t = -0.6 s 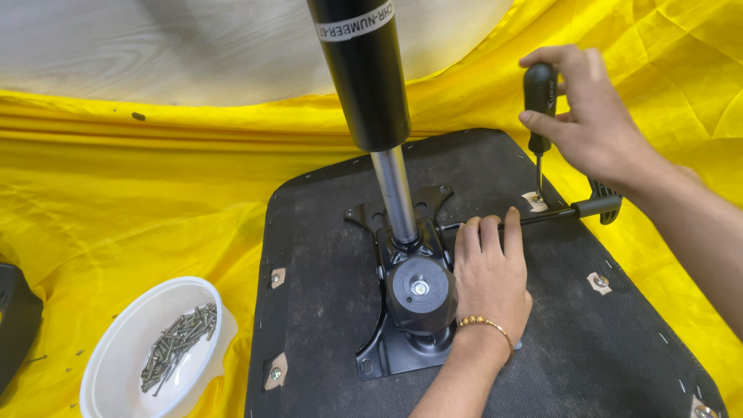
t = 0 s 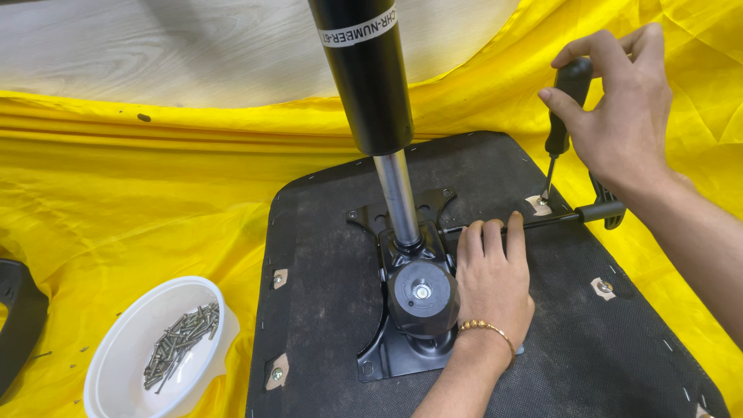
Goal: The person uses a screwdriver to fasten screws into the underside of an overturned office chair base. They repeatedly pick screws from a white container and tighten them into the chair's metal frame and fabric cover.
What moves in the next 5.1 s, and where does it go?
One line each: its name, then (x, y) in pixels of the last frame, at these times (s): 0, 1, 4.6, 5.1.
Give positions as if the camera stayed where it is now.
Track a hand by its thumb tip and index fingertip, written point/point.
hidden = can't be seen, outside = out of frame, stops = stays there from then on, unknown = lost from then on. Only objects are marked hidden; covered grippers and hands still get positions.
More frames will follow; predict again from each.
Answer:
right hand: (546, 98)/(565, 60) (590, 100)/(607, 86) unknown

